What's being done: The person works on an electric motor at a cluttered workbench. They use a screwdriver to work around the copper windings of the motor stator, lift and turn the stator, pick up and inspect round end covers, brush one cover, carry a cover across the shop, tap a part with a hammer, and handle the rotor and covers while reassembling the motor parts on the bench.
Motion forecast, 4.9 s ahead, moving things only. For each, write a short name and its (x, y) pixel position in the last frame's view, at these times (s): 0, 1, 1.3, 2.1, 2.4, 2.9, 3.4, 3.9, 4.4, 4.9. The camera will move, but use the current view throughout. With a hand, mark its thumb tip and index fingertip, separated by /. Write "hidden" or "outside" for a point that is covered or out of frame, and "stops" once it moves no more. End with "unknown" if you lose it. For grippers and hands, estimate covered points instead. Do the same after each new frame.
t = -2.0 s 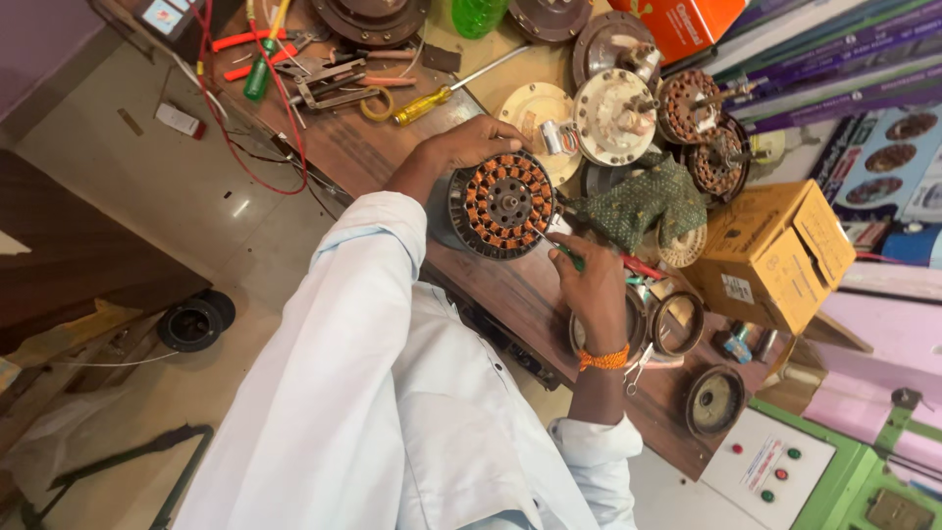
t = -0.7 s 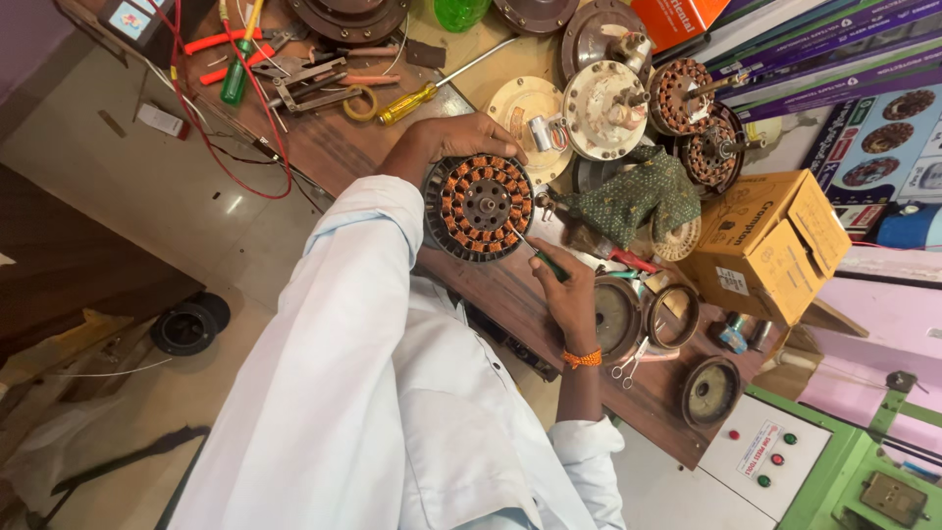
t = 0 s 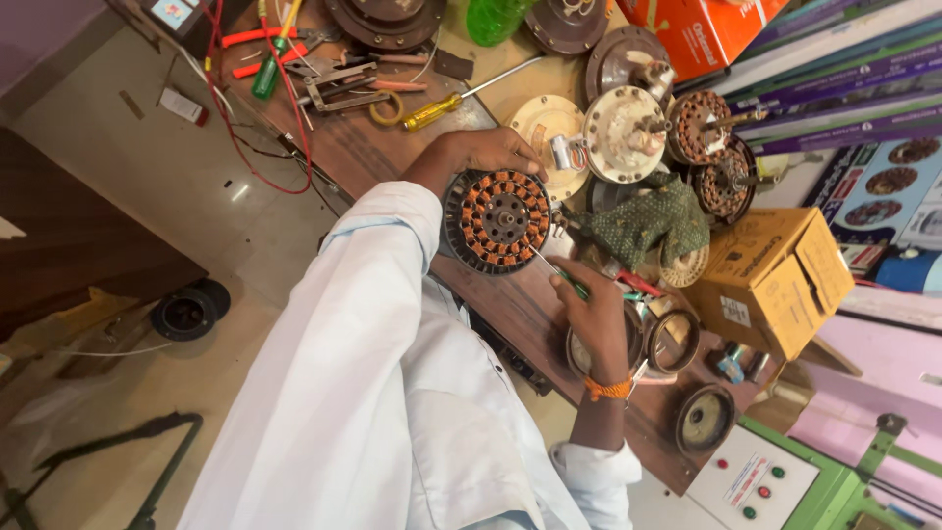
small green-handled screwdriver: (559, 274) (566, 250) (563, 247) (560, 255) (580, 268) (565, 264) (575, 263) (560, 257) (564, 246) (560, 235)
left hand: (548, 176)/(557, 181) (552, 172)/(559, 183) (548, 170)/(554, 181) (469, 134)/(491, 149) (489, 141)/(500, 159) (537, 144)/(542, 161) (550, 158)/(553, 169) (548, 164)/(549, 173) (551, 167)/(552, 170) (553, 179)/(559, 163)
right hand: (554, 277)/(555, 258) (556, 256)/(554, 236) (556, 255)/(553, 233) (549, 259)/(548, 238) (568, 268)/(571, 251) (559, 265)/(561, 252) (566, 265)/(571, 251) (553, 262)/(556, 252) (556, 251)/(562, 240) (554, 250)/(560, 236)

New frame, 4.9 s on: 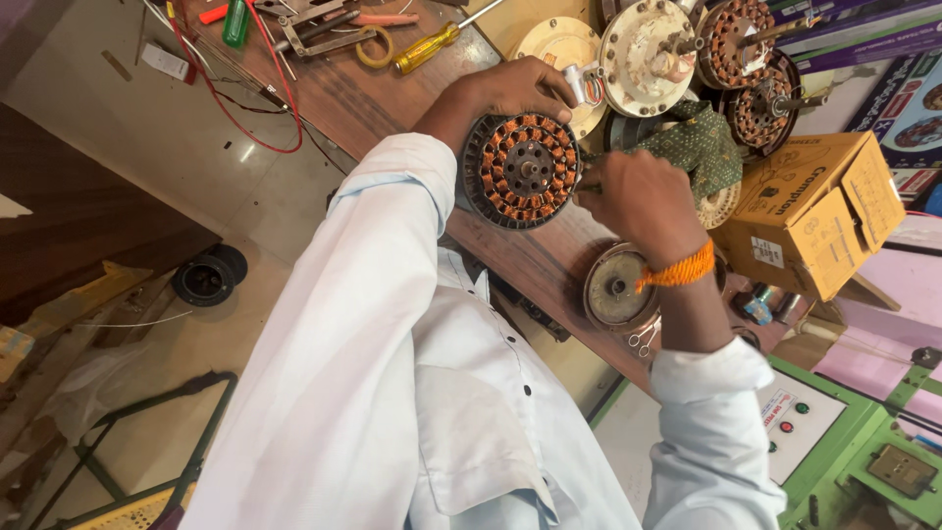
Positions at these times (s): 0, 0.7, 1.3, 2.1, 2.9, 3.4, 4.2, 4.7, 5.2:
small green-handled screwdriver: (587, 187) (593, 181) (576, 224) (572, 233) (587, 213) (580, 213) (594, 270) (543, 262) (551, 239)
left hand: (577, 123)/(583, 104) (574, 117)/(578, 96) (574, 115)/(574, 98) (578, 123)/(578, 102) (573, 125)/(573, 102) (573, 125)/(572, 102) (577, 126)/(575, 91) (516, 221)/(554, 115) (520, 226)/(557, 134)
right hand: (581, 204)/(587, 188) (581, 196)/(582, 186) (566, 229)/(568, 214) (561, 226)/(567, 208) (580, 215)/(583, 200) (571, 220)/(573, 204) (593, 270)/(585, 271) (541, 262)/(547, 258) (554, 243)/(566, 231)

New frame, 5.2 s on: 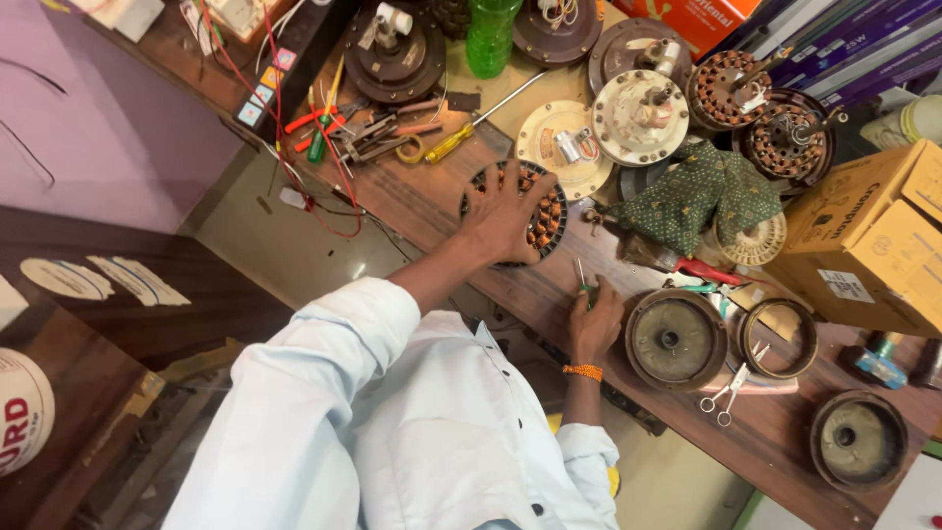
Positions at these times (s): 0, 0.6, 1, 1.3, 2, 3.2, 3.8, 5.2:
copper-wound motor stator with shaft: (515, 211) (508, 177) (517, 200) (520, 220) (510, 218) (501, 162) (496, 170) (506, 176)
left hand: (531, 262)/(552, 175) (449, 149)/(525, 133) (432, 164)/(536, 163) (444, 184)/(549, 186) (458, 195)/(545, 204) (417, 135)/(544, 124) (411, 135)/(541, 127) (439, 137)/(537, 148)
right hand: (588, 289)/(600, 277) (615, 289)/(615, 270) (580, 264)/(589, 242) (599, 254)/(633, 222) (493, 250)/(502, 229) (480, 292)/(534, 225) (464, 267)/(497, 226) (542, 265)/(531, 232)

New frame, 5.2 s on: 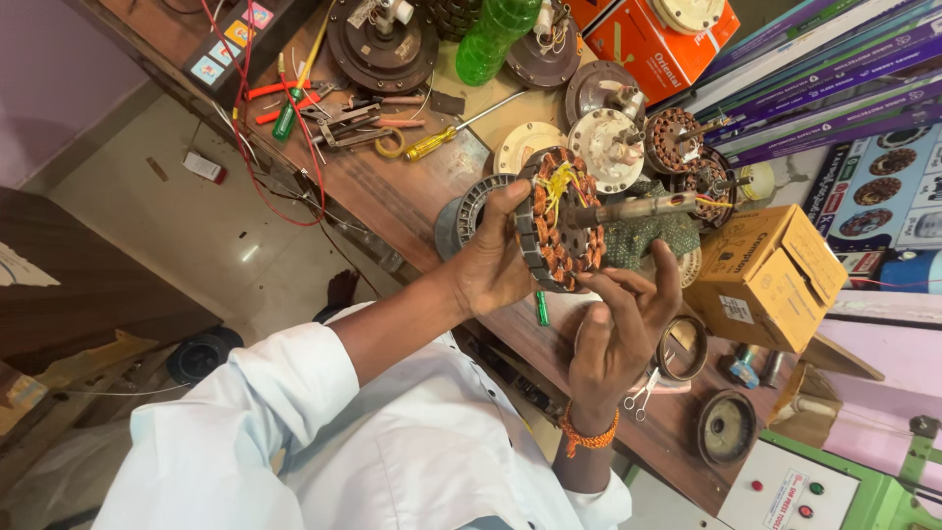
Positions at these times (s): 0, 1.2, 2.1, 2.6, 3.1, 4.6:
copper-wound motor stator with shaft: (562, 219) (561, 309) (760, 418) (830, 289) (768, 353) (695, 255)
green dotted cloth: (652, 234) (652, 234) (652, 234) (652, 234) (644, 217) (658, 180)
left hand: (518, 179)/(590, 198) (539, 333)/(572, 226) (580, 242)/(588, 259) (548, 235)/(567, 262) (675, 240)/(717, 233) (547, 348)/(560, 340)
right hand: (600, 305)/(589, 274) (625, 362)/(621, 331) (816, 441)/(815, 436) (867, 282)/(870, 279) (799, 385)/(800, 380) (609, 429)/(600, 424)

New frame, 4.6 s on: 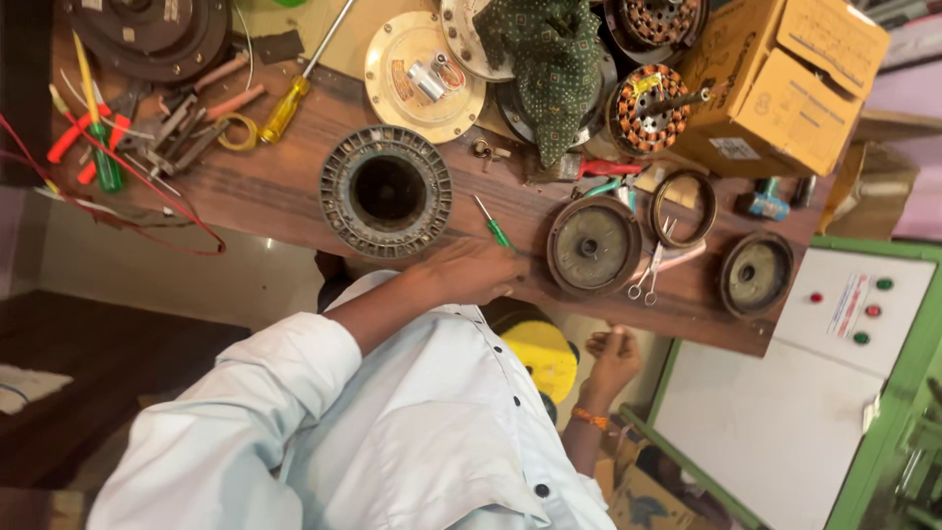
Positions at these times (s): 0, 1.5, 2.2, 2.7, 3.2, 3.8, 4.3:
round brown motor end cover: (592, 246) (551, 225) (387, 101) (409, 78) (467, 142) (548, 186) (580, 247)
red-handled paintbrush: (586, 168) hidden (590, 157) (753, 168) (580, 199) (643, 283) (617, 310)
left hand: (507, 293)/(520, 276) (508, 253)/(534, 244) (226, 182)/(300, 112) (249, 132)/(339, 75) (354, 167)/(404, 128) (471, 215)/(496, 126) (557, 259)/(580, 194)
right hand: (618, 327)/(609, 322) (662, 217)/(656, 187) (592, 167)/(604, 150) (810, 231)/(807, 207) (577, 210)/(569, 158) (573, 264)/(573, 236) (598, 308)/(618, 293)

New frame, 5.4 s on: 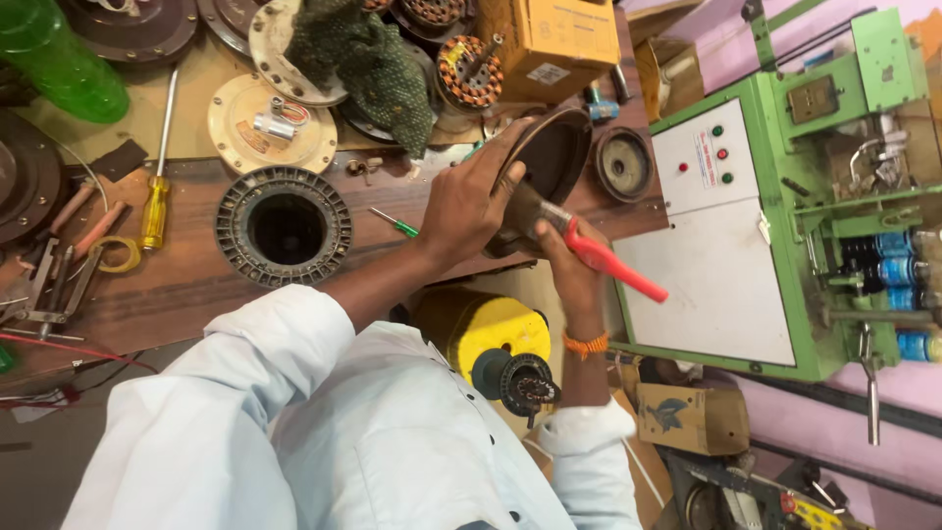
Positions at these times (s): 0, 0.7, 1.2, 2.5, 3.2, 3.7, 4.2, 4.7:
round brown motor end cover: (542, 180) (555, 147) (528, 157) (422, 219) (426, 204) stops
round brown end cover with center hole: (623, 163) (623, 163) (623, 163) (623, 163) (643, 159) (608, 182) (543, 119) (596, 163)
red-handled paintbrush: (580, 243) (623, 239) (596, 230) (642, 265) (636, 219) (627, 253) (720, 330) (605, 254)
left hand: (521, 172)/(523, 121) (532, 143)/(542, 87) (515, 144)/(518, 91) (384, 206)/(369, 191) (460, 219)/(446, 201) (562, 202)/(567, 196) (500, 140)/(521, 141) (539, 165)/(554, 158)
right hand: (549, 226)/(551, 220) (601, 212)/(613, 205) (567, 215)/(576, 193) (638, 241)/(634, 236) (639, 185)/(632, 186) (609, 240)/(595, 228) (747, 339)/(714, 306) (593, 232)/(606, 217)

